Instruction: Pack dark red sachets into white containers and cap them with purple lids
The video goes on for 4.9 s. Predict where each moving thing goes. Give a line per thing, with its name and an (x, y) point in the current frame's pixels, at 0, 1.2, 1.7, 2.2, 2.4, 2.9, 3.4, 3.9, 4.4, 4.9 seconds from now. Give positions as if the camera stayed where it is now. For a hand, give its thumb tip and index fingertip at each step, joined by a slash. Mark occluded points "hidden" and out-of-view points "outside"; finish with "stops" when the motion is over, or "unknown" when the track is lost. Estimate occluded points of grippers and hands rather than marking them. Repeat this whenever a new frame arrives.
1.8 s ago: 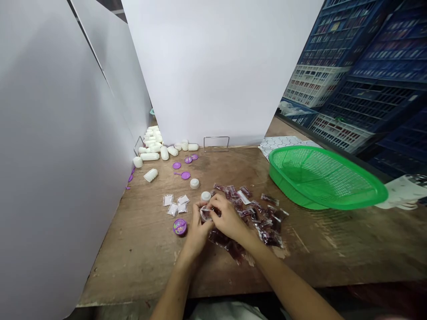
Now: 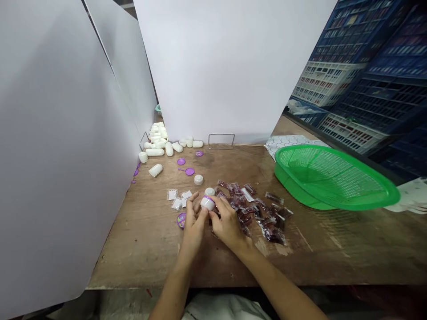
small white container: (207, 204) hidden hidden (192, 216) stops
small white container: (209, 192) hidden (207, 204) (181, 205) (193, 202) (216, 207) (210, 207) (180, 198) (183, 200) (203, 208)
round purple lid: (209, 200) hidden hidden (192, 213) stops
round purple lid: (199, 154) (199, 154) (199, 154) (199, 154) (199, 154) (199, 154) (199, 154) (192, 154) (188, 178) (202, 203)
dark red sachet: hidden hidden hidden hidden hidden (235, 186) (208, 201) (180, 197) (183, 199) hidden
small white sachet: (187, 195) (187, 195) (187, 195) (189, 190) (192, 199) (218, 204) hidden hidden hidden hidden
left hand: (208, 206)/(203, 194) (214, 195)/(219, 190) (206, 200)/(210, 196) (174, 198)/(180, 197) (195, 196)/(197, 194) (224, 206)/(222, 200) (213, 203)/(213, 193) (180, 191)/(180, 184) (184, 192)/(180, 182) (202, 200)/(196, 188)
right hand: (213, 209)/(205, 198) (240, 187)/(237, 187) (195, 166)/(198, 165) (193, 188)/(191, 189) (201, 197)/(196, 198) (237, 187)/(236, 187) (213, 198)/(207, 203) (189, 156)/(187, 157) (185, 178)/(185, 175) (203, 214)/(197, 201)

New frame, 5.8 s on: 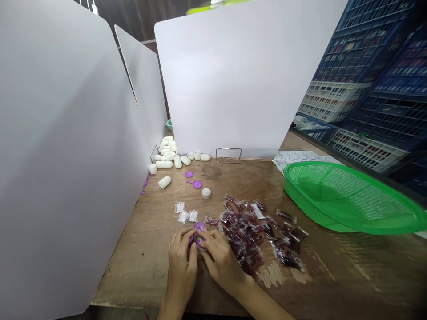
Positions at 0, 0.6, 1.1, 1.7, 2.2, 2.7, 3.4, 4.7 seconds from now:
small white container: (209, 236) (207, 244) (209, 247) stops
small white container: (206, 193) (205, 193) (186, 192) (190, 205) (199, 206) (183, 204) (187, 209) (208, 212)
round purple lid: (199, 241) (206, 242) (209, 244) stops
round purple lid: (189, 174) (189, 174) (189, 174) (189, 174) (189, 174) (189, 174) (185, 201) (213, 209)
dark red sachet: hidden hidden (210, 206) (196, 200) (200, 200) (183, 202) hidden hidden
small white sachet: (193, 216) (193, 216) (193, 216) (196, 211) (199, 207) hidden hidden hidden
left hand: (194, 242)/(198, 230) (204, 190)/(204, 181) (183, 186)/(189, 190) (194, 198)/(193, 198) (196, 197)/(201, 197) (183, 199)/(185, 196) (187, 200)/(183, 197) (212, 213)/(207, 209)
right hand: (206, 247)/(195, 238) (212, 255)/(202, 252) (211, 204)/(208, 206) (202, 202)/(198, 203) (204, 199)/(203, 201) (190, 186)/(185, 191) (192, 207)/(178, 199) (215, 218)/(208, 204)

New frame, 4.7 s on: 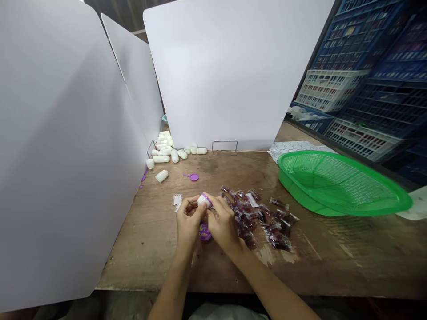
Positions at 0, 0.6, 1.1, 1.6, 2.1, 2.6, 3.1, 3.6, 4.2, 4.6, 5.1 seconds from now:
small white container: (203, 202) (200, 197) (196, 200) (192, 202) stops
small white container: (165, 174) (165, 174) (164, 173) (169, 174) (189, 178) (161, 197) (168, 202) (188, 201) (176, 204) (168, 205) (172, 219)
round purple lid: (207, 198) (202, 194) (193, 200) (188, 202) stops
dark red sachet: hidden hidden hidden hidden (216, 204) (216, 204) (216, 204) (216, 203) (193, 196) (169, 204) hidden
small white sachet: (180, 206) (180, 206) (180, 206) (180, 206) (180, 206) (180, 206) (174, 200) (189, 200) hidden hidden hidden
left hand: (205, 202)/(201, 198) (197, 196)/(199, 198) (168, 175)/(164, 169) (170, 175)/(168, 171) (197, 178)/(195, 171) (159, 189)/(161, 189) (168, 193)/(170, 196) (188, 192)/(191, 193) (191, 193)/(197, 194) (168, 197)/(172, 200) (167, 212)/(171, 217)
right hand: (209, 207)/(202, 194) (202, 203)/(200, 192) (195, 206)/(196, 204) (182, 166)/(184, 163) (200, 171)/(195, 179) (179, 206)/(176, 203) (176, 197)/(173, 194) (219, 206)/(217, 206) (194, 199)/(192, 202) (193, 179)/(189, 180) (193, 178)/(193, 178)

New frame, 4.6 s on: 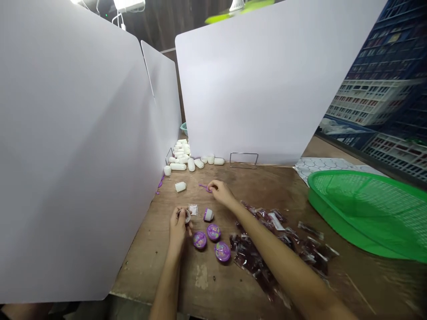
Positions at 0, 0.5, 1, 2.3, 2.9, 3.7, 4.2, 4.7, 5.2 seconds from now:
small white container: (186, 216) (187, 230) hidden (186, 228) (186, 228) (183, 227) (228, 227) (232, 230) (225, 230)
purple lid with tab: (209, 188) (212, 190) (212, 222) (226, 239) (222, 240) (211, 225) (232, 227) (232, 226) (224, 226)
dark red sachet: (185, 214) hidden hidden (187, 226) (187, 226) (183, 225) hidden hidden hidden
left hand: (187, 208)/(189, 210) (182, 222)/(186, 228) (195, 213)/(203, 219) (226, 227)/(225, 230) (231, 238)/(226, 239) (191, 228)/(183, 224) (228, 228)/(231, 220) (230, 222)/(230, 219) (222, 225)/(221, 214)
right hand: (210, 190)/(206, 191) (210, 189)/(210, 188) (211, 217)/(209, 211) (229, 229)/(223, 228) (226, 236)/(227, 239) (212, 216)/(207, 217) (228, 230)/(224, 213) (236, 232)/(229, 214) (229, 235)/(219, 216)

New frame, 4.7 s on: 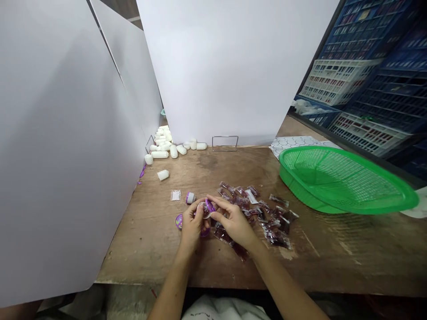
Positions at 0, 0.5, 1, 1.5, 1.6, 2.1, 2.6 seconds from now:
small white container: (191, 198) (191, 198) (191, 198) (191, 198) (191, 198) (189, 193) (225, 184)
small white container: (206, 210) (198, 210) (201, 206) (196, 204) (200, 212) (194, 200) (241, 197)
round purple lid: (187, 198) (187, 198) (187, 198) (187, 198) (187, 198) (185, 195) (220, 183)
purple lid with tab: (209, 206) (202, 207) (206, 200) (200, 199) (205, 207) (197, 196) (232, 187)
left hand: (206, 203)/(208, 200) (198, 206)/(199, 196) (202, 205)/(202, 198) (187, 214)/(183, 197) (196, 236)/(180, 202) (200, 222)/(196, 194) (226, 214)/(222, 192)
right hand: (211, 211)/(205, 195) (205, 214)/(195, 199) (207, 208)/(200, 200) (198, 209)/(195, 201) (201, 214)/(199, 207) (190, 200)/(192, 192) (219, 190)/(227, 187)

